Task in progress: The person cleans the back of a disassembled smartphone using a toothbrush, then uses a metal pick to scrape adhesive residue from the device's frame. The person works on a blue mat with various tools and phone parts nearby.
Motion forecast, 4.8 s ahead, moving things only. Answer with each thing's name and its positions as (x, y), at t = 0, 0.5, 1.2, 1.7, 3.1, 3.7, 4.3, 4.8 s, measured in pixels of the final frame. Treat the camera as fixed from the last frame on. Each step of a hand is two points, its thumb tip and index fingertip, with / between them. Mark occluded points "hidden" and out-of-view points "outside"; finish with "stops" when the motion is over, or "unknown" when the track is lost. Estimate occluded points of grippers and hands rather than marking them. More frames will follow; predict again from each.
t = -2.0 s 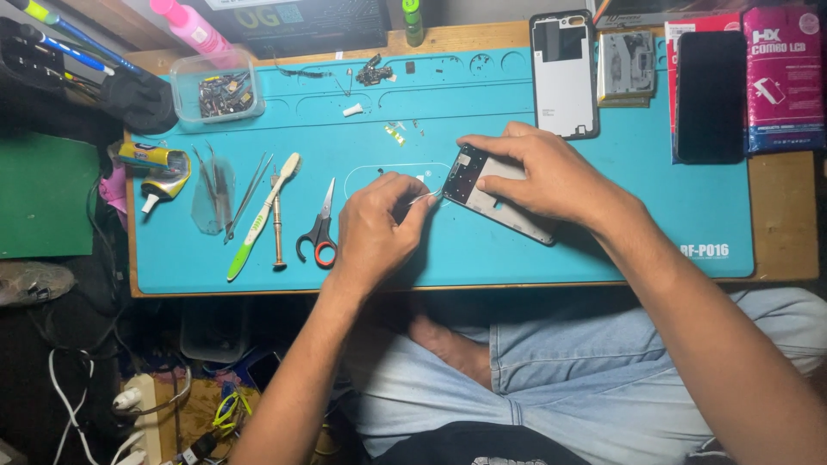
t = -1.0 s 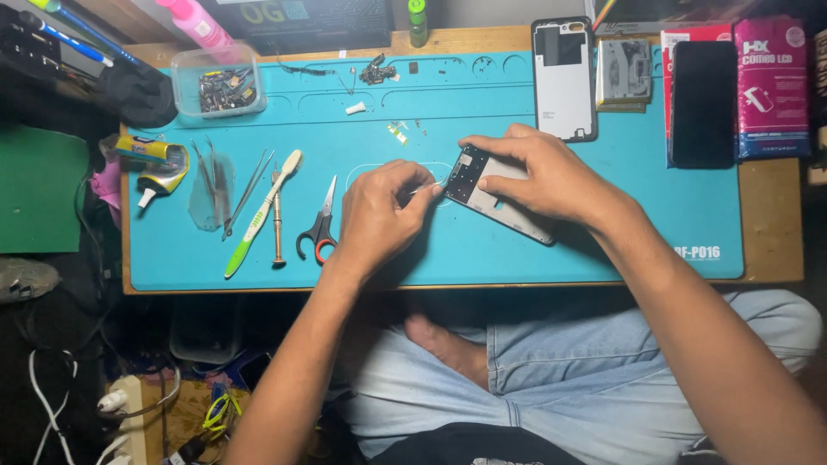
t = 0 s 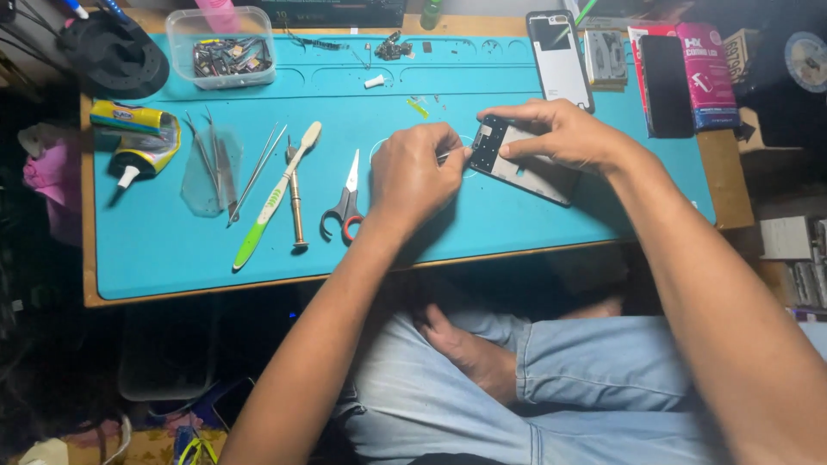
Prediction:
disassembled smartphone frame: (525, 161) (527, 164) (519, 157) (513, 153) (520, 147) (514, 159) (517, 140) (518, 139)
left hand: (457, 152)/(456, 158) (459, 162)/(452, 162) (43, 338)/(84, 287) (79, 257)/(120, 228) (67, 305)/(91, 295) (413, 211)/(421, 185) (457, 154)/(459, 144) (462, 158)/(458, 151)
right hand: (496, 155)/(483, 112) (498, 156)/(487, 115) (494, 157)/(484, 117) (488, 164)/(484, 104) (506, 143)/(495, 100) (486, 188)/(502, 126) (488, 164)/(501, 106) (493, 161)/(504, 107)

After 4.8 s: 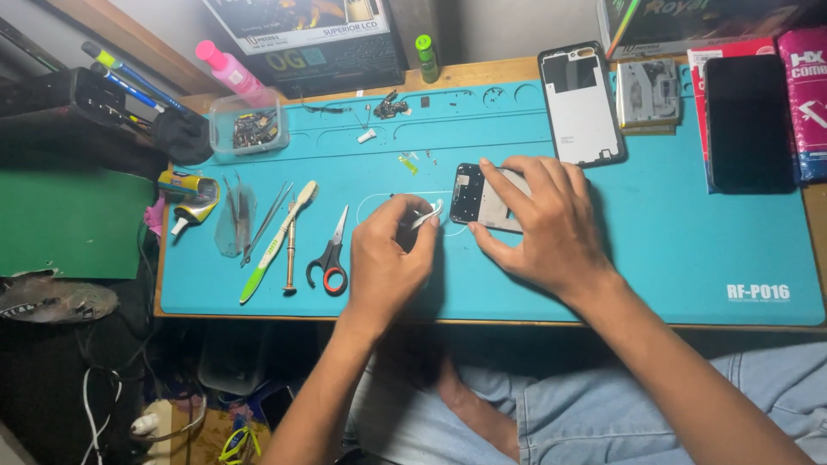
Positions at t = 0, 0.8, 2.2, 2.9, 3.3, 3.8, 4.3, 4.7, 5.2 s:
disassembled smartphone frame: (501, 200) (496, 193) (523, 218) (508, 227) (505, 224) (506, 223) (506, 219) (504, 203) (504, 203)
curved metal tweezers (pick): (424, 217) (422, 218) (403, 230) (445, 245) (450, 253) (449, 256) (447, 254) (445, 238) (455, 232)
left hand: (433, 220)/(430, 213) (433, 216)/(430, 215) (416, 220)/(417, 227) (458, 241)/(454, 242) (458, 251)/(456, 252) (459, 252)/(457, 253) (458, 248)/(454, 249) (456, 234)/(452, 238) (456, 235)/(451, 241)
right hand: (474, 222)/(482, 167) (464, 225)/(475, 164) (507, 197)/(509, 181) (511, 191)/(515, 160) (507, 189)/(514, 159) (509, 189)/(514, 159) (509, 185)/(513, 157) (500, 169)/(511, 138) (499, 170)/(515, 143)

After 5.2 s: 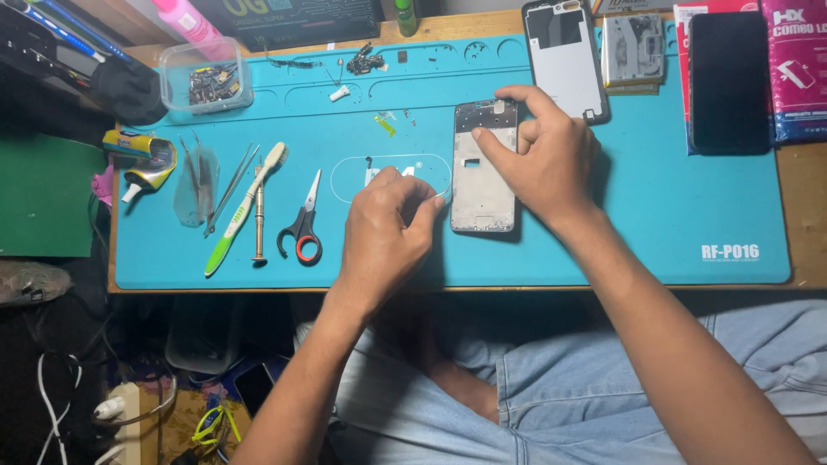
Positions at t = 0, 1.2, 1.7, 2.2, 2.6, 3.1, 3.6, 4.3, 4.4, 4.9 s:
curved metal tweezers (pick): (434, 198) (441, 185) (443, 197) (441, 184) (444, 181) (443, 169) (441, 159) (436, 169) (439, 185) (438, 181)
left hand: (436, 200)/(430, 207) (436, 186)/(432, 191) (438, 197)/(431, 204) (438, 184)/(431, 192) (439, 181)/(429, 192) (440, 169)/(431, 180) (436, 158)/(430, 170) (438, 166)/(434, 177) (439, 185)/(435, 196) (440, 182)/(435, 191)

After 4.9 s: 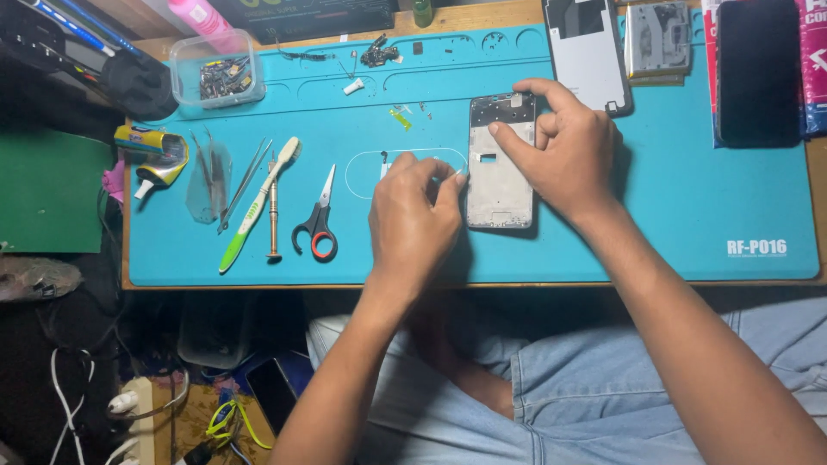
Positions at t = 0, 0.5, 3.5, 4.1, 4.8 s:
curved metal tweezers (pick): (454, 176) (451, 156) (581, 265) (433, 170) (449, 165)
left hand: (457, 177)/(452, 185) (455, 156)/(451, 159) outside (432, 174)/(430, 168) (449, 164)/(448, 168)

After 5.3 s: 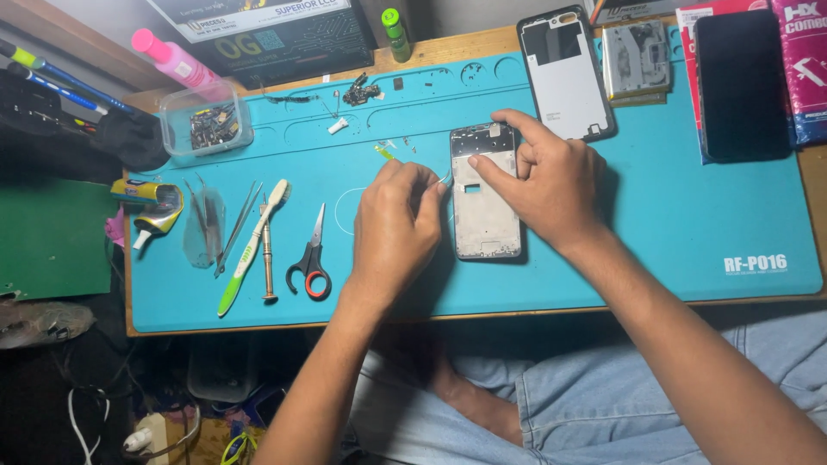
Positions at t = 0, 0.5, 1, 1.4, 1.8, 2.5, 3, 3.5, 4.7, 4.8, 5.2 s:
curved metal tweezers (pick): (441, 181) (442, 175) (440, 173) (440, 176) (439, 166) (437, 164) (438, 162) (440, 167) (442, 146) stops
left hand: (436, 185)/(435, 190) (438, 177)/(435, 185) (437, 178)/(434, 183) (434, 178)/(433, 183) (435, 173)/(434, 178) (433, 168)/(432, 174) (432, 167)/(432, 174) (433, 170)/(433, 175) (437, 155)/(435, 160) stops

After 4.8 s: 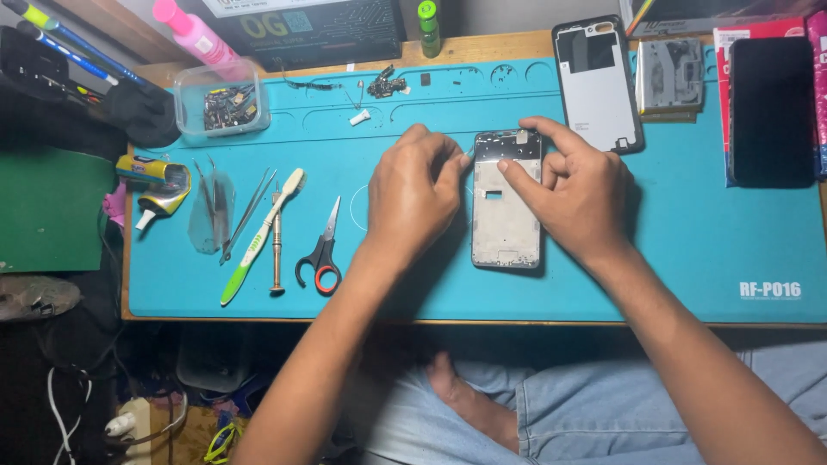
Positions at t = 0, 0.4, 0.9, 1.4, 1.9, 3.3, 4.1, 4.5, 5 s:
curved metal tweezers (pick): (467, 154) (464, 152) (465, 149) (464, 151) (468, 135) (461, 151) (440, 156) (461, 143) (439, 163)
left hand: (460, 161)/(456, 167) (460, 157)/(457, 165) (460, 153)/(456, 162) (457, 151)/(454, 158) (463, 138)/(459, 147) (454, 155)/(450, 166) (452, 152)/(449, 160) (456, 147)/(452, 156) (453, 158)/(450, 168)

